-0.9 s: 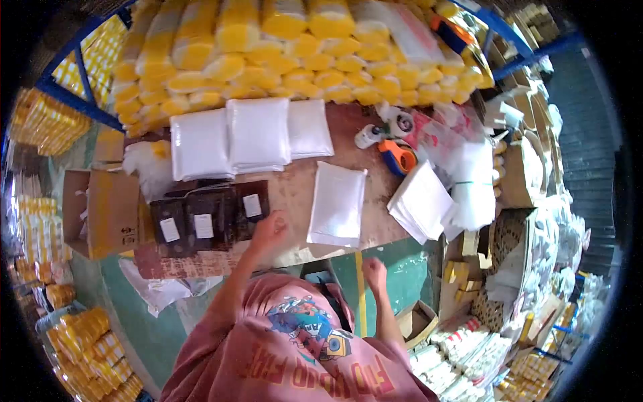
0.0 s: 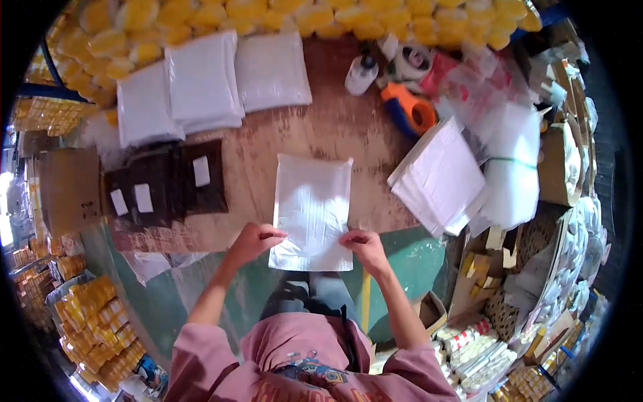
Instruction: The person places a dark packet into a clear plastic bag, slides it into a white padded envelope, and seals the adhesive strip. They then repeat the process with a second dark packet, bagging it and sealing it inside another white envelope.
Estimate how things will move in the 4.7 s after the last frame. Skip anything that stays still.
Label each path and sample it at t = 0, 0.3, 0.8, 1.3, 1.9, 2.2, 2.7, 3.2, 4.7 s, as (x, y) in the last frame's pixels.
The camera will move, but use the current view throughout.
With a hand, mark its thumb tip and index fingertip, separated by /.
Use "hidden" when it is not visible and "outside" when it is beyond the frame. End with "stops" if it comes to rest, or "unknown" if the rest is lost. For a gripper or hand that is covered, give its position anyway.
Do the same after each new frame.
white padded envelope: (312, 212) (312, 215) (311, 215) (312, 206) (312, 202) (312, 201) (311, 203) (313, 202) (316, 225)
left hand: (280, 238)/(284, 235) (262, 249)/(276, 246) (283, 246)/(289, 242) (279, 241)/(285, 233) (275, 233)/(276, 234) (270, 236)/(274, 237) (271, 239)/(274, 239) (275, 223)/(276, 223) (306, 246)/(310, 234)
right hand: (345, 244)/(343, 239) (354, 252)/(342, 243) (337, 247)/(330, 244) (343, 248)/(341, 245) (343, 245)/(353, 241) (353, 247)/(357, 239) (354, 249)/(349, 249) (349, 233)/(351, 231) (338, 230)/(333, 222)

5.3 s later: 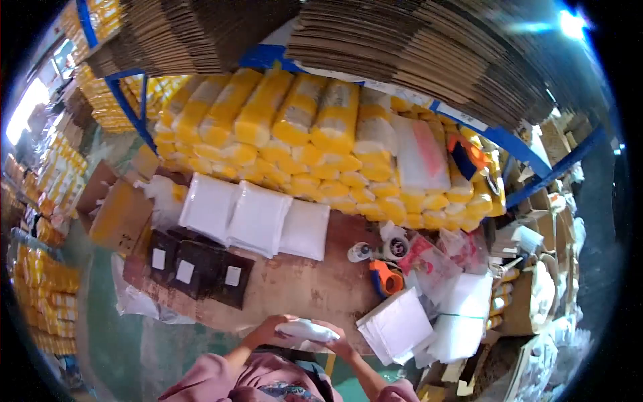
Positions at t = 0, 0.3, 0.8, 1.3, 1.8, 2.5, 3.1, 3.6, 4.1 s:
white padded envelope: (306, 331) (302, 320) (309, 229) (301, 224) stops
small white bottle with dark cap: (359, 252) (359, 252) (359, 252) (359, 252) (360, 250) (374, 293) stops
left hand: (288, 336)/(294, 324) (280, 301)/(287, 305) (296, 248)/(293, 240) (294, 257)/(297, 255) (217, 336)/(222, 336) (233, 351)/(234, 348) (244, 294)/(223, 272) (248, 295)/(227, 275) (231, 348)/(229, 338)
right hand: (314, 341)/(314, 324) (314, 319)/(314, 311) (314, 231)/(321, 225) (308, 232)/(327, 226) (355, 254)/(372, 247) (370, 307)/(384, 297) (334, 396)/(335, 396) (427, 325)/(426, 325) (438, 192)/(441, 194)

